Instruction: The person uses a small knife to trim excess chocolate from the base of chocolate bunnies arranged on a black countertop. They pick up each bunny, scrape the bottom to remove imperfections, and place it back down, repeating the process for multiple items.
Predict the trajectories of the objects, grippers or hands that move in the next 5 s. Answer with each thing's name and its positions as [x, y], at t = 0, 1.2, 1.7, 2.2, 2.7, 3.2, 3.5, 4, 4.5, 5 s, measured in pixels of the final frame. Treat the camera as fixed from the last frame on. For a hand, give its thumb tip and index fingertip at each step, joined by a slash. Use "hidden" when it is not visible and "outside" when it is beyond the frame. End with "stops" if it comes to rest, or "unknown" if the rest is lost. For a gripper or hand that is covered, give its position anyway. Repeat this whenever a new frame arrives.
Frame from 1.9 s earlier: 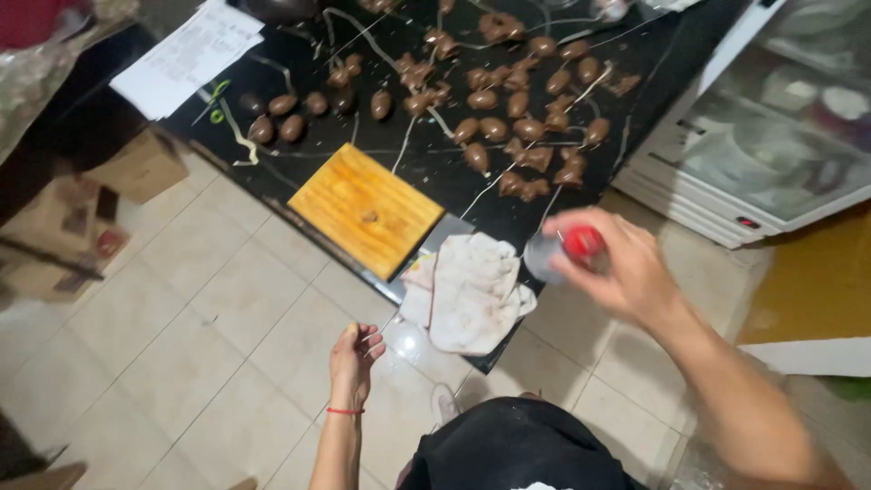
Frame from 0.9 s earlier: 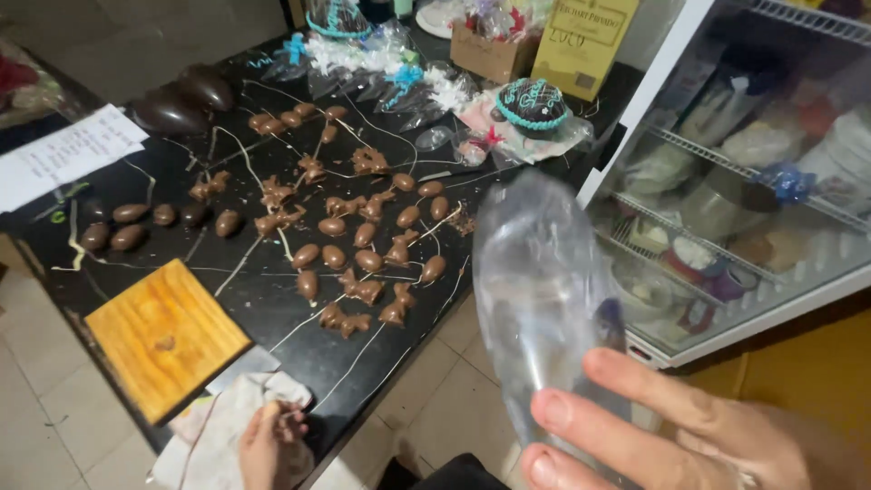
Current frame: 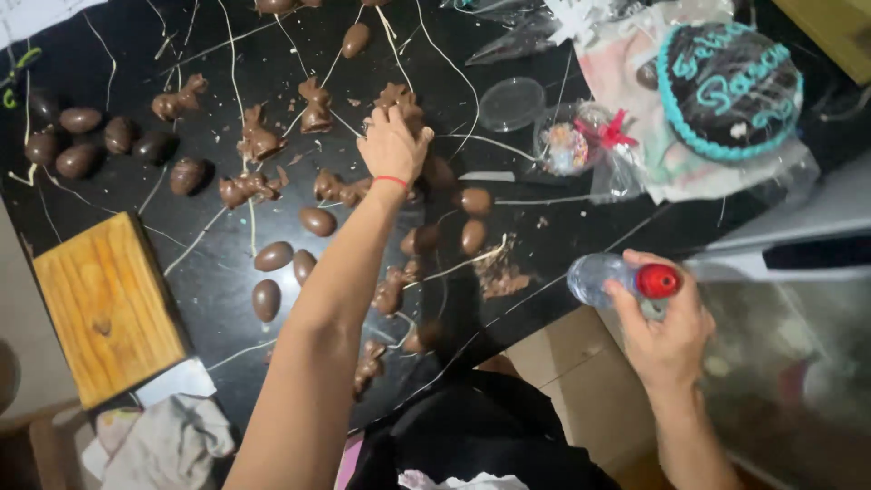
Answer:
clear plastic bottle with red cap: [615, 280] [621, 197] hidden hidden hidden hidden hidden hidden hidden hidden
small knife: [493, 177] [495, 171] [418, 281] [342, 391] [312, 409] [296, 418] [307, 406] [305, 400] [324, 392] [331, 382]
chocolate bunny: [395, 106] [292, 332] [318, 410] [295, 428] [286, 435] [294, 433] [303, 423] stops
left hand: [430, 132]/[397, 115] [317, 345]/[294, 342] [322, 425]/[304, 414] [302, 456]/[265, 413] [286, 456]/[262, 422] [287, 451]/[282, 418] [305, 436]/[275, 425] [303, 448]/[274, 426] [319, 439]/[273, 423] [317, 440]/[272, 424]
right hand: [614, 280]/[642, 263] [530, 193]/[517, 171] [552, 179]/[569, 193] [364, 406]/[350, 399] [331, 412]/[319, 409] [297, 416]/[310, 411] [314, 395]/[318, 396] [304, 378]/[300, 389] [336, 367]/[318, 385] [355, 362]/[328, 375]

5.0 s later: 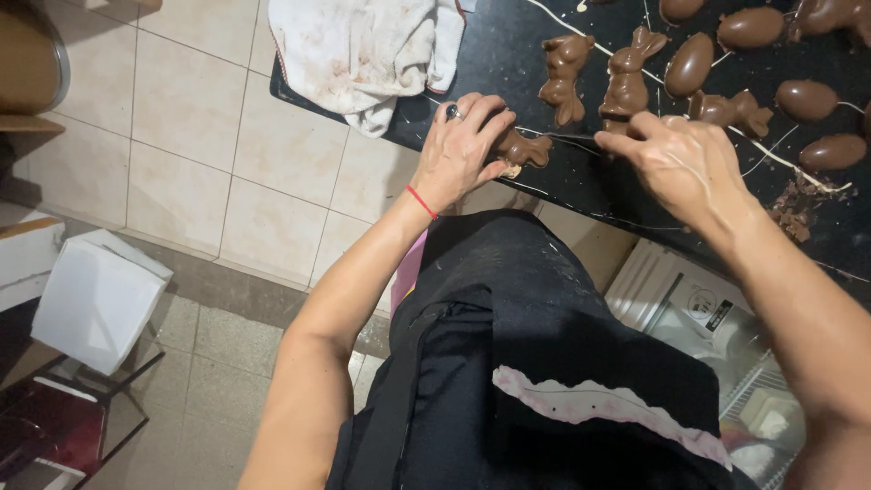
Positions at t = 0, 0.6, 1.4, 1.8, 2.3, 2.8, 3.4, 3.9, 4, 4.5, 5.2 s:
small knife: [582, 137] [576, 175] [559, 184] [556, 175] [559, 168] [570, 176] [552, 174] [558, 168] [557, 164] [571, 166] [518, 176]
chocolate bunny: [519, 147] [521, 145] [520, 140] [519, 140] [520, 139] [518, 135] [515, 136] [513, 136] stops
left hand: [505, 170]/[509, 115] [518, 164]/[511, 110] [513, 163]/[507, 110] [517, 167]/[521, 127] [520, 165]/[523, 131] [493, 162]/[499, 111] [478, 155]/[498, 116] [472, 153]/[494, 115] [472, 153]/[493, 116] [475, 151]/[491, 112] [468, 152]/[490, 111]
right hand: [647, 148]/[601, 129] [595, 207]/[585, 184] [577, 228]/[568, 205] [582, 216]/[565, 188] [590, 202]/[572, 183] [580, 211]/[573, 185] [552, 209]/[554, 181] [590, 211]/[574, 181] [597, 202]/[577, 175] [618, 192]/[588, 169] [542, 228]/[531, 195]

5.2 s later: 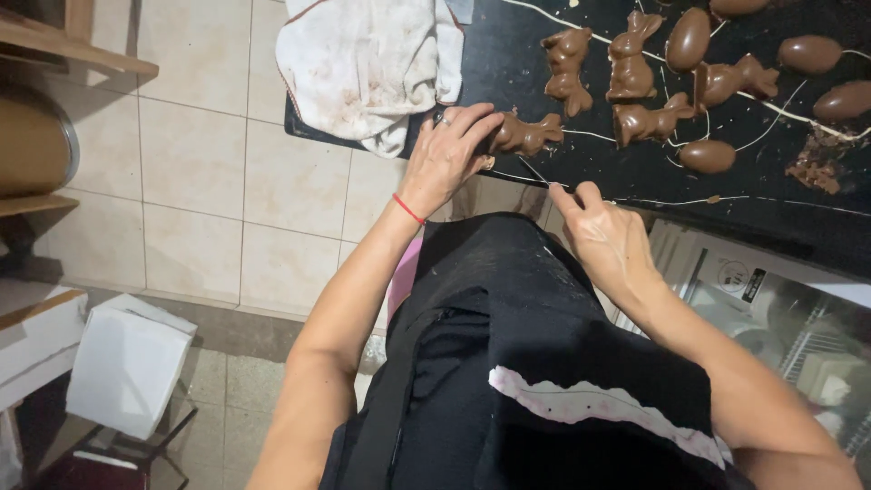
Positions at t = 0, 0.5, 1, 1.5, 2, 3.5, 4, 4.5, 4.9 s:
small knife: [539, 176] [536, 171] [543, 177] [633, 178] [717, 119] [677, 192] [694, 195] [710, 195] [725, 199]
chocolate bunny: [525, 133] [525, 133] [522, 132] [559, 115] stops
chocolate bunny: [568, 69] [568, 69] [568, 69] [571, 56] [540, 48] [530, 40] stops
chocolate bunny: [631, 59] [631, 59] [631, 59] [631, 59] [631, 59] [616, 49] stops
chocolate bunny: [652, 121] [652, 121] [652, 121] [652, 121] [652, 121] [652, 121] [670, 123] [641, 121] hidden
chocolate bunny: [735, 82] [735, 82] [735, 82] [735, 82] [735, 82] [735, 82] [735, 82] [735, 82] [748, 70]
left hand: [484, 161]/[501, 118] [483, 161]/[503, 117] [489, 156]/[502, 116] [568, 110]/[562, 92] [538, 89]/[520, 57] [584, 147]/[602, 110] [637, 193]/[659, 158] [629, 175]/[640, 148] [728, 142]/[753, 97]
right hand: [571, 222]/[555, 192] [563, 213]/[551, 185] [571, 222]/[555, 192] [646, 218]/[643, 192] [732, 157]/[725, 133] [658, 227]/[673, 200] [688, 230]/[690, 199] [702, 228]/[709, 195] [718, 232]/[724, 199]

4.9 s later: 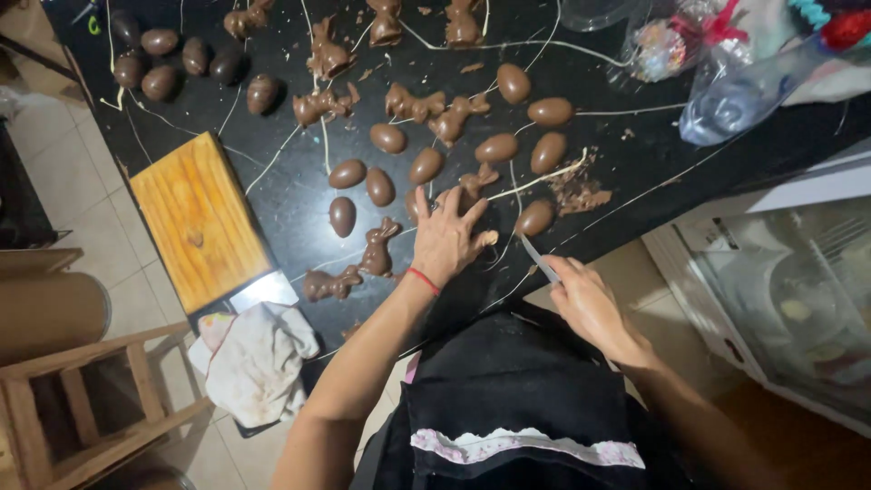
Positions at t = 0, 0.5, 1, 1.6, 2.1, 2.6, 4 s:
small knife: [540, 261] [607, 219] [598, 192] [461, 4] hidden hidden hidden
chocolate bunny: [472, 186] [471, 225] [475, 219] [476, 234] stops
chocolate bunny: [463, 23] [463, 23] [463, 15] [464, 7] [493, 47] hidden hidden
left hand: [494, 237]/[485, 202] [486, 268]/[479, 247] [471, 253]/[468, 229] [408, 280]/[409, 265] [437, 228]/[435, 217] [420, 193]/[416, 180] [416, 160]/[431, 157]
right hand: [556, 286]/[541, 260] [591, 200]/[566, 168] [598, 182]/[588, 163] [452, 41]/[484, 15] [488, 40]/[501, 43] unknown

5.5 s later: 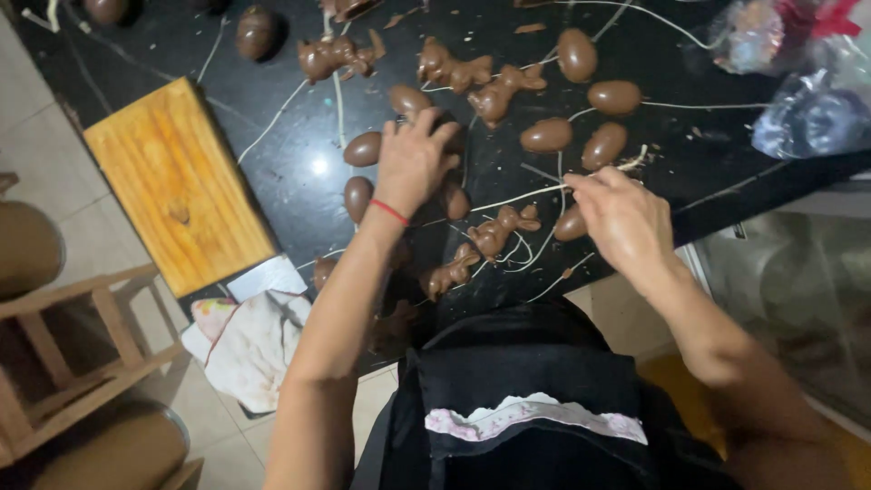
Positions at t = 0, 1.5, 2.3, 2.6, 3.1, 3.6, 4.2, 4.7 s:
small knife: [547, 176] [570, 223] [518, 173] [500, 165] outside outside [609, 200] [632, 204]
chocolate bunny: [501, 229] [520, 245] [508, 249] stops
chocolate bunny: hidden hidden hidden outside outside [512, 11] [477, 169] [541, 258]
chocolate egg: [572, 223] [572, 222] [508, 181] [492, 175] stops
chocolate egg: [446, 139] [403, 128] stops
chocolate egg: [410, 102] [394, 75] stops
left hand: [455, 162]/[457, 128] [537, 286]/[538, 253] [488, 241]/[482, 221] [468, 238]/[462, 220] [503, 250]/[502, 230] [453, 132]/[470, 113] [470, 186]/[478, 179] [532, 260]/[525, 248]
right hand: [579, 199]/[567, 186] [571, 237]/[572, 205] [511, 206]/[529, 166] [487, 184]/[508, 149] outside [513, 49]/[540, 46] [620, 216]/[620, 214] [634, 205]/[622, 205]

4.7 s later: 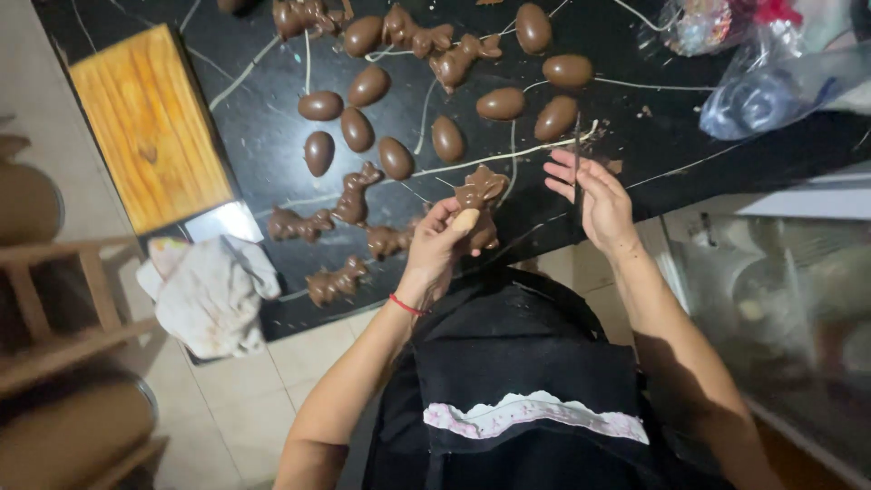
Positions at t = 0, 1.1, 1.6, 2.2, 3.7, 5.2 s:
small knife: [577, 170] [559, 207] [557, 181] [577, 172] [563, 194] [568, 206]
chocolate bunny: [479, 207] [479, 247] [540, 222] [546, 211] [539, 216] [537, 221]
left hand: [473, 212]/[471, 204] [476, 256]/[466, 243] [542, 238]/[528, 221] [543, 237]/[526, 201] [525, 242]/[518, 220] [521, 243]/[516, 220]
right hand: [578, 171]/[567, 170] [557, 212]/[552, 217] [575, 198]/[562, 200] [609, 191]/[587, 176] [614, 191]/[571, 190] [610, 202]/[585, 201]

